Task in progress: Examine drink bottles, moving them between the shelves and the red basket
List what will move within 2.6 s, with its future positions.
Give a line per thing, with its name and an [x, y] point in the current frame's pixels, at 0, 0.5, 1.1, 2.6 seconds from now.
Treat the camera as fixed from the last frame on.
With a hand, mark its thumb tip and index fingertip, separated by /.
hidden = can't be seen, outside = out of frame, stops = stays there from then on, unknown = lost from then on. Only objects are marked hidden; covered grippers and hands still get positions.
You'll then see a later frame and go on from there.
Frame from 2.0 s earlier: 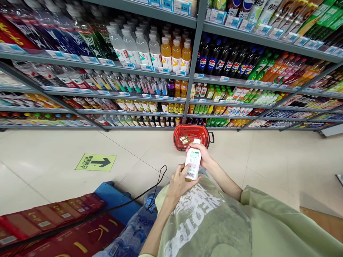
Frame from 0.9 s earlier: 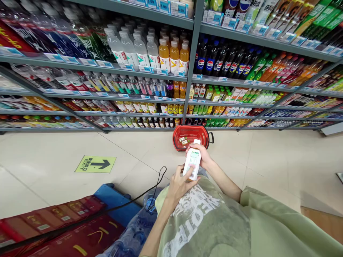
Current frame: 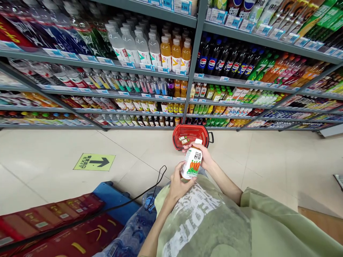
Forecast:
carrot juice bottle with white label and cap: [192, 161] [194, 161] [191, 156] [186, 155]
left hand: [193, 176]/[185, 162] [194, 176]/[187, 161] [189, 169]/[182, 157] [183, 165]/[180, 154]

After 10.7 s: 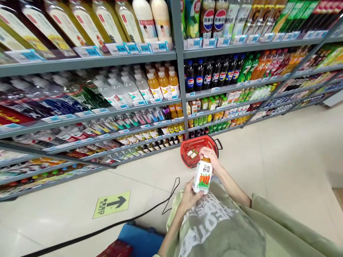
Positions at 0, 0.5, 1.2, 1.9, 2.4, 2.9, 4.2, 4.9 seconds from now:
carrot juice bottle with white label and cap: [203, 175] [200, 178] [208, 183] [208, 186] [208, 187] [206, 186] [205, 185] [177, 174]
left hand: [205, 193]/[203, 183] [195, 194]/[204, 184] [207, 202]/[209, 187] unknown
right hand: [200, 152]/[201, 156] [202, 154]/[199, 160] [207, 159]/[205, 167] [208, 161]/[207, 168] [209, 163]/[209, 170] [205, 163]/[206, 168] [196, 168]/[193, 167] [197, 187]/[196, 184]

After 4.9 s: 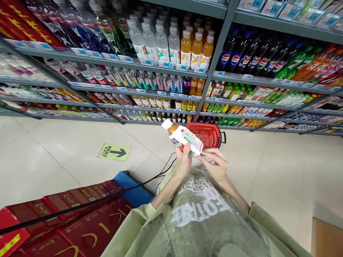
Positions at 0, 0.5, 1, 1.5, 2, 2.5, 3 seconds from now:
left hand: [188, 142]/[182, 132] [187, 143]/[178, 137] [192, 140]/[182, 139] [193, 139]/[184, 139] [194, 139]/[184, 138] [193, 139]/[183, 139] [195, 140]/[188, 139]

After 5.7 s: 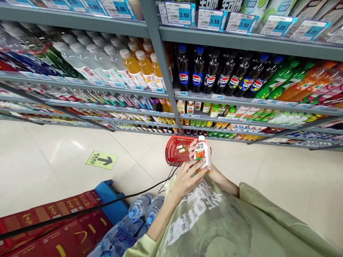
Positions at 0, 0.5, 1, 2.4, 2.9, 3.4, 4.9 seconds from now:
carrot juice bottle with white label and cap: [202, 154] [203, 156] [205, 157] hidden [199, 108] stops
left hand: [200, 173]/[208, 167] [203, 176]/[210, 171] [203, 174]/[206, 167] [183, 181]/[185, 176] [174, 188]/[175, 186] [169, 182]/[171, 181] [168, 190]/[170, 189]

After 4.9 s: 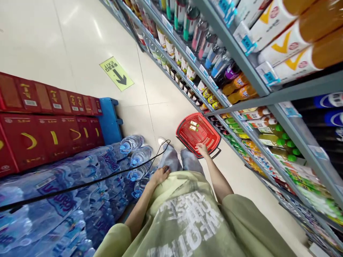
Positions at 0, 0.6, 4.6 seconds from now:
right hand: [195, 144]/[195, 145] [192, 142]/[191, 141] outside/[198, 230]

